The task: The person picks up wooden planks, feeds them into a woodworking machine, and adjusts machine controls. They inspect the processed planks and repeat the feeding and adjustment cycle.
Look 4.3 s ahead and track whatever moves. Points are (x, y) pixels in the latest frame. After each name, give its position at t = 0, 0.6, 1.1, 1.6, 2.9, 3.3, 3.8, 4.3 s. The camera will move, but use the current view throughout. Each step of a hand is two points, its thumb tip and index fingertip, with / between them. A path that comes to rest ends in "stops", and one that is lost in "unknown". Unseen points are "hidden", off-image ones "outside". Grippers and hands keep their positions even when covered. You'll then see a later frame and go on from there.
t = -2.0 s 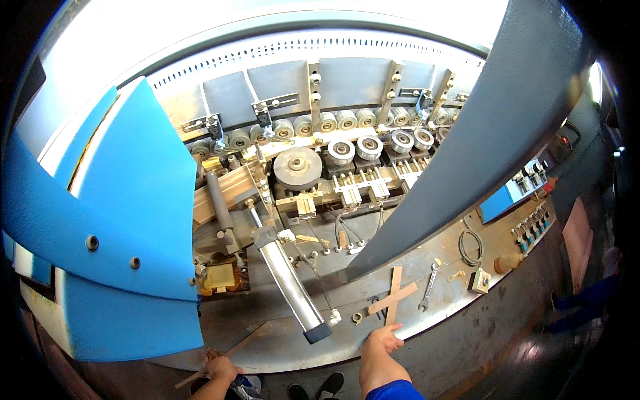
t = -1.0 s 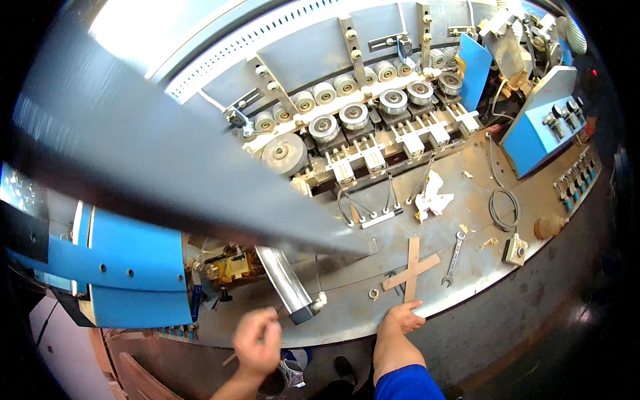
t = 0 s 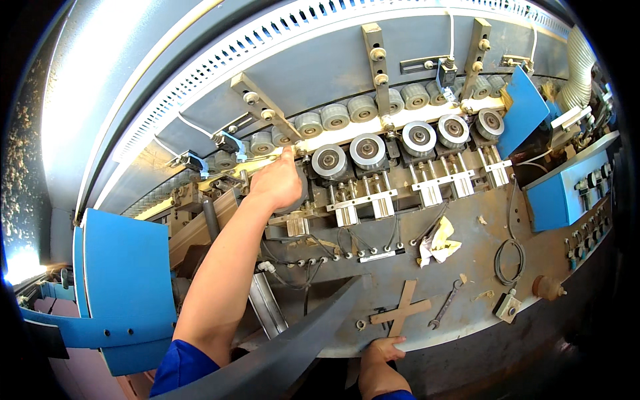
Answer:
left hand: (292, 178)/(286, 147) (261, 339)/(252, 324) (281, 350)/(264, 327) (286, 376)/(271, 354) (291, 393)/(283, 374) outside/(300, 381) outside/(283, 394) (190, 351)/(149, 326)

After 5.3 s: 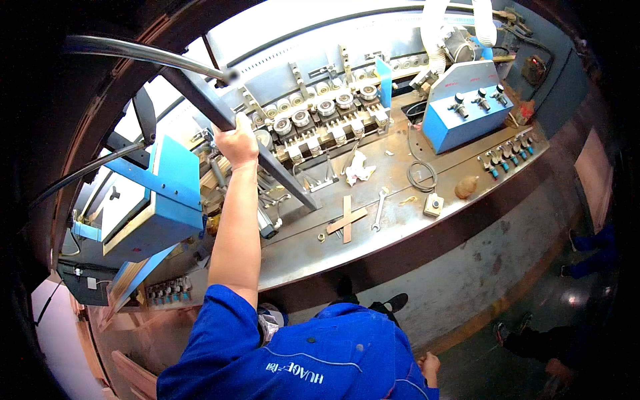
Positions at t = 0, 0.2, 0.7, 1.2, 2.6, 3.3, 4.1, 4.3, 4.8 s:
L-shaped metal socket wrench: hidden hidden hidden hidden hidden (556, 56) (543, 51) (539, 53) (538, 44)
left hand: (239, 114)/(232, 114) (240, 114)/(232, 115) (241, 113)/(235, 114) (231, 131)/(215, 129) (567, 174)/(563, 168) (573, 125)/(568, 124) (574, 123)/(571, 126) (581, 124)/(580, 131) (582, 128)/(581, 134)
right hand: (429, 352)/(426, 355) (430, 350)/(427, 353) (428, 351)/(425, 353) (416, 368)/(415, 370) (530, 302)/(534, 299) (590, 144)/(589, 145) (533, 54)/(532, 52) (529, 54)/(528, 52) (533, 47)/(532, 48)

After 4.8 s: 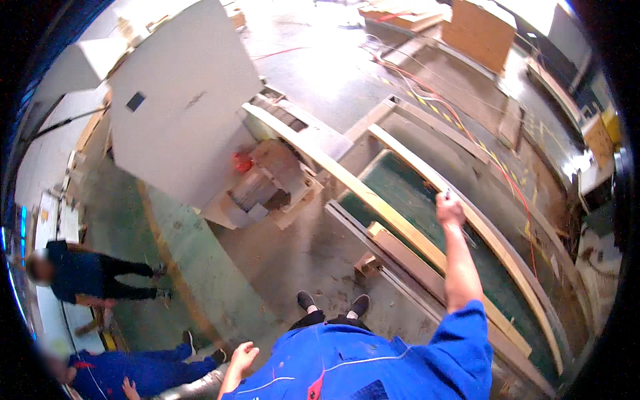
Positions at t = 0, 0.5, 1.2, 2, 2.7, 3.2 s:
L-shaped metal socket wrench: (448, 196) (346, 267) (160, 308) (194, 309) (136, 302) (108, 270)
left hand: (258, 350)/(251, 343) (324, 304)/(302, 254) (211, 320)/(176, 291) (216, 319)/(191, 309) (175, 311)/(157, 304) (136, 289)/(124, 285)
right hand: (441, 194)/(444, 200) (350, 268)/(353, 274) (194, 312)/(194, 312) (351, 197)/(363, 187) (71, 238)/(72, 219) (72, 208)/(69, 205)

